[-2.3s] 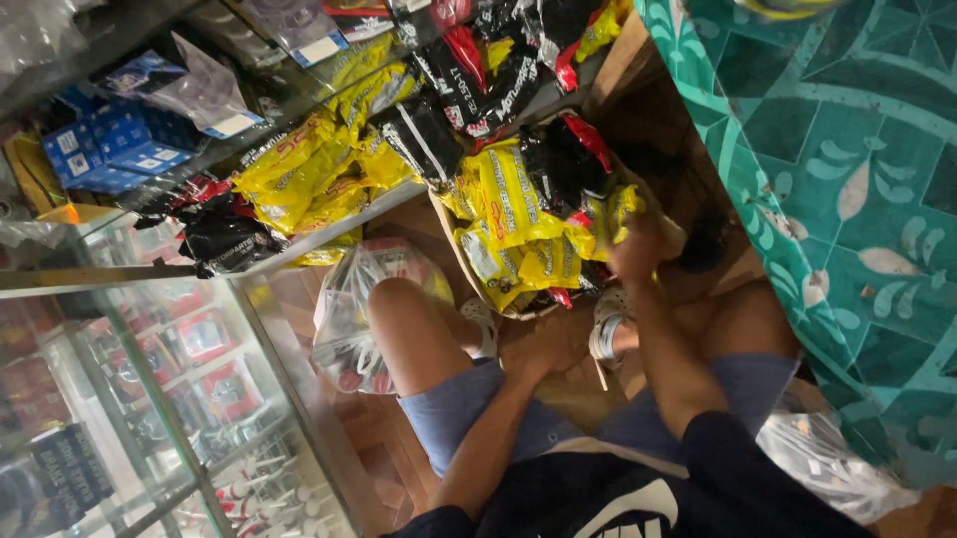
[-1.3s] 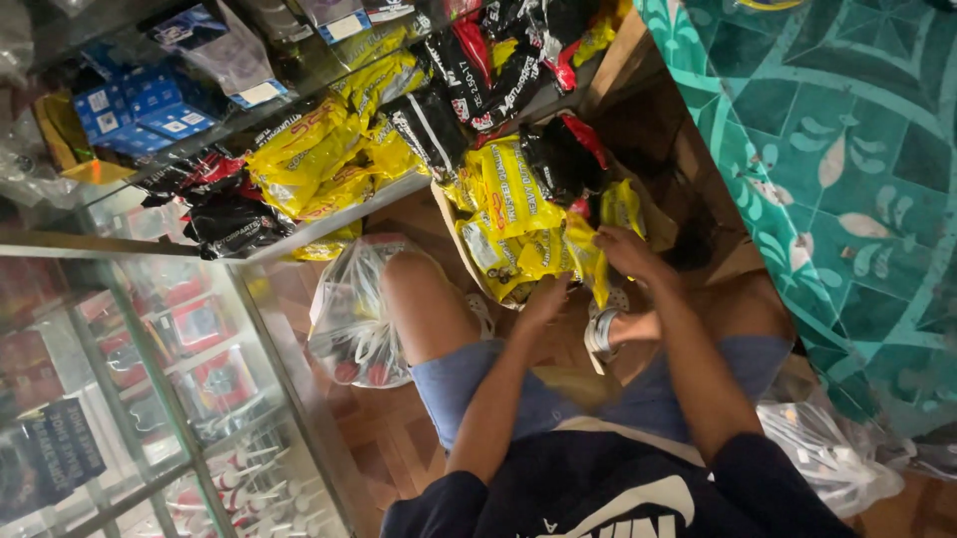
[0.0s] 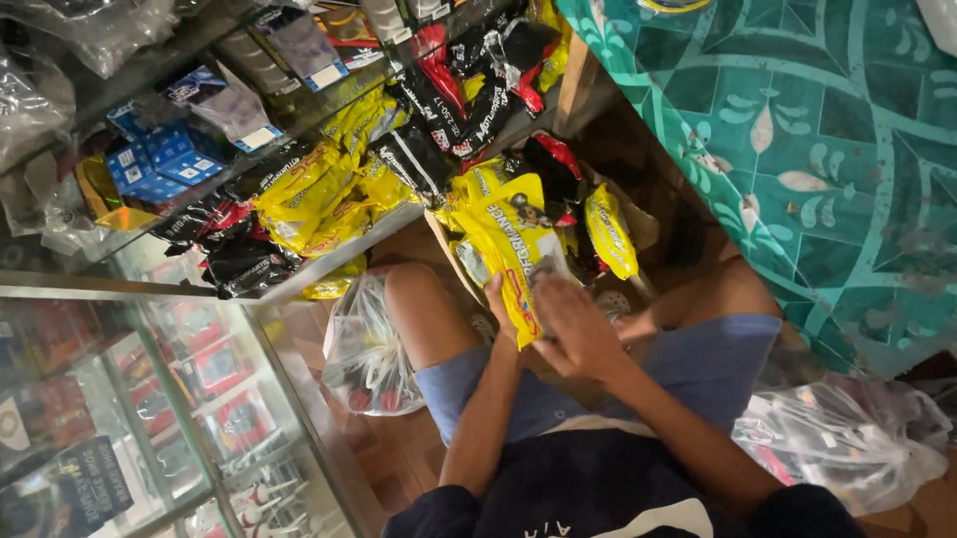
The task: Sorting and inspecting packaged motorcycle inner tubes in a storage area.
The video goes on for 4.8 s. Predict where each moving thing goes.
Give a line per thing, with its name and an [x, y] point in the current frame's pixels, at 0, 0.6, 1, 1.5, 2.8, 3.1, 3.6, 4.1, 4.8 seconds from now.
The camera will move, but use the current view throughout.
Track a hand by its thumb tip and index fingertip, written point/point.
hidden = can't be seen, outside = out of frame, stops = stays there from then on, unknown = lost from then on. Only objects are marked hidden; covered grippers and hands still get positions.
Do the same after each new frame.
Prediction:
yellow inner tube packet: [513, 251] [525, 254] [533, 260] [535, 266] [556, 281] [538, 271] [561, 249] [536, 253] [549, 266]
small dark rag: [547, 271] hidden hidden hidden hidden hidden hidden [563, 234] [584, 237]
left hand: [494, 272]/[518, 256] [500, 276]/[523, 252] [505, 276]/[530, 263] [497, 276]/[532, 269] [542, 268]/[562, 273] [537, 267]/[508, 243] [528, 263]/[523, 240] [529, 264]/[540, 254] [531, 278]/[547, 264]
right hand: [534, 338]/[536, 285] [556, 305]/[575, 256] [517, 345]/[525, 290] [529, 333]/[542, 269] [580, 241]/[585, 228] [562, 288]/[567, 275] [597, 250]/[590, 235] [594, 253]/[588, 208] [585, 252]/[590, 241]

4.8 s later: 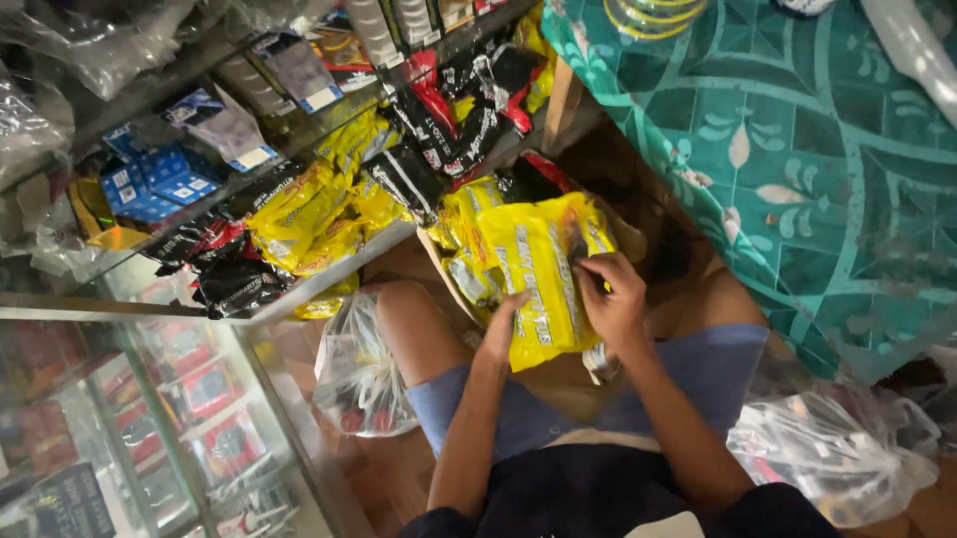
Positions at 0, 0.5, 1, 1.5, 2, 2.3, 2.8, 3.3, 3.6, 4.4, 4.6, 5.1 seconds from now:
yellow inner tube packet: [543, 279] [524, 274] [525, 272] [530, 274] [550, 287] [554, 294] [548, 286] [571, 314] [519, 290] [555, 320] [578, 305] [573, 238]
small dark rag: [577, 251] [583, 289] [552, 277] [551, 255] [557, 233] [527, 238] [522, 299] [546, 301] [560, 303] hidden hidden hidden
left hand: [525, 291]/[541, 278] [518, 288]/[534, 274] [514, 278]/[536, 271] [517, 282]/[534, 272] [528, 300]/[534, 280] [515, 290]/[529, 284] [481, 286]/[529, 275] [545, 293]/[585, 300] [518, 286]/[529, 275] [548, 331]/[559, 329] [546, 339]/[526, 325] [547, 346]/[536, 335]
right hand: [579, 265]/[584, 255] [577, 290]/[577, 273] [535, 338]/[540, 293] [529, 319]/[547, 262] [535, 295]/[551, 244] [515, 303]/[521, 247] [515, 356]/[514, 312] [563, 280]/[571, 242] [551, 346]/[549, 308] [565, 333]/[565, 322] [578, 319]/[593, 299] [567, 265]/[588, 258]

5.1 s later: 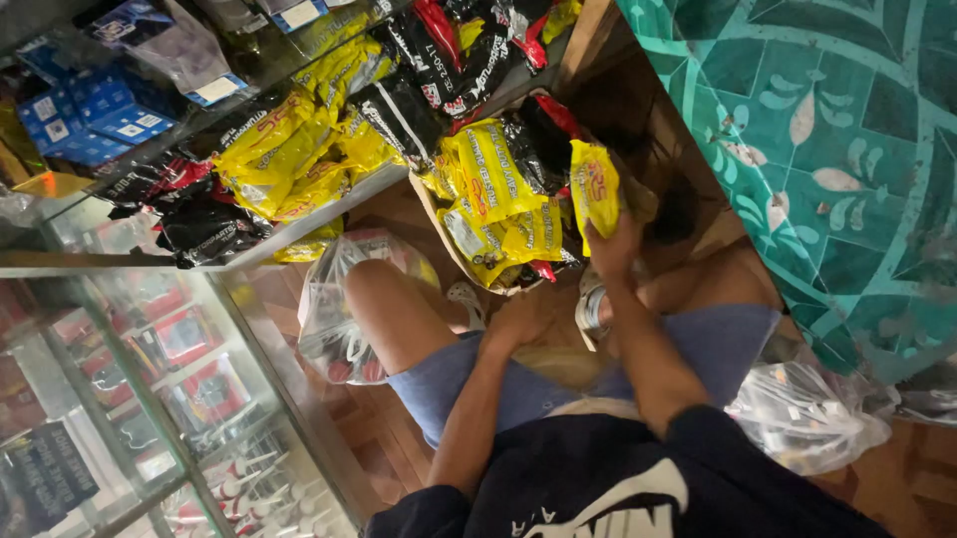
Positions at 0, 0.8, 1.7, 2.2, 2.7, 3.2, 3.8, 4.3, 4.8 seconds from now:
yellow inner tube packet: [594, 194] [575, 212] [599, 220] stops
yellow inner tube packet: [532, 236] [532, 236] [532, 236] [532, 236] [550, 245] [593, 220] [528, 235] [517, 251] [540, 240]
small dark rag: hidden hidden [557, 255] [556, 264] [579, 279] [625, 304] [688, 273] [573, 262] [541, 253]
left hand: [554, 314]/[542, 299] [548, 324]/[529, 301] [549, 327]/[530, 299] [545, 324]/[523, 303] [533, 297]/[494, 259] [551, 271]/[532, 232] [518, 259]/[537, 230] [501, 259]/[535, 235] [480, 265]/[519, 238]
right hand: [583, 225]/[607, 218] [562, 231]/[605, 210] [560, 226]/[559, 246] [551, 234]/[546, 248] [579, 243]/[580, 257] [634, 260]/[616, 252] [698, 272]/[696, 246] [545, 347]/[552, 289] [512, 340]/[522, 274]

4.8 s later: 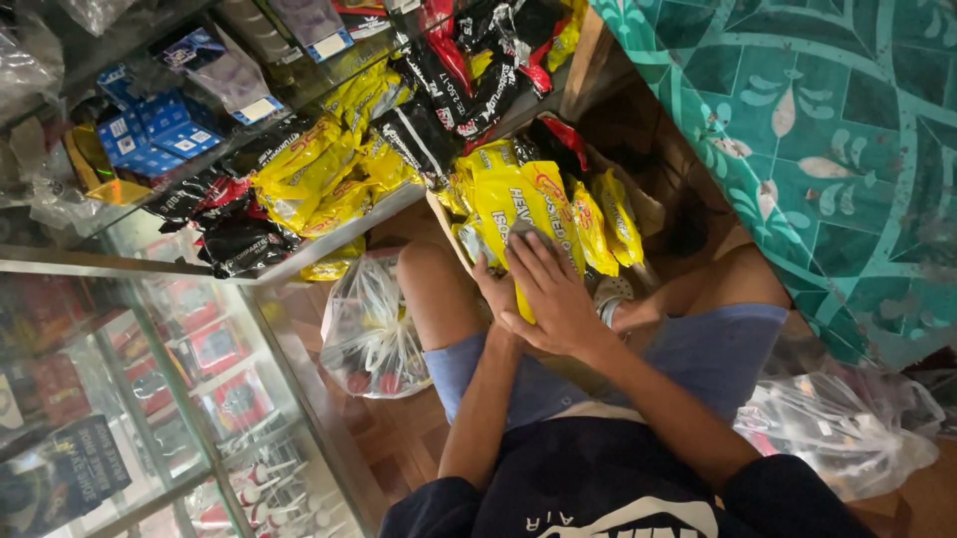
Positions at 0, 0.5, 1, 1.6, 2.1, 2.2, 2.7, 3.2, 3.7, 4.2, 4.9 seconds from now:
yellow inner tube packet: [526, 232] [516, 243] [511, 246] [534, 248] [544, 258] [547, 259] [558, 282] [528, 261] [574, 232] [532, 225] [512, 229]
small dark rag: [523, 235] [543, 261] [538, 265] hidden hidden hidden hidden [567, 287] [586, 255] [609, 216] [579, 285]
left hand: [477, 262]/[511, 237] [507, 259]/[526, 238] [500, 260]/[523, 240] [519, 264]/[543, 255] [523, 265]/[548, 260] [528, 264]/[551, 260] [510, 264]/[549, 252] [493, 247]/[529, 234] [521, 251]/[512, 222] [523, 251]/[530, 239] [499, 245]/[527, 232]
right hand: [502, 314]/[508, 255] [538, 275]/[558, 225] [529, 309]/[533, 257] [540, 292]/[560, 227] [531, 312]/[544, 246] [536, 316]/[547, 252] [528, 281]/[520, 247] [553, 306]/[559, 269] [594, 250]/[574, 236] [598, 244]/[608, 195] [559, 297]/[581, 252]

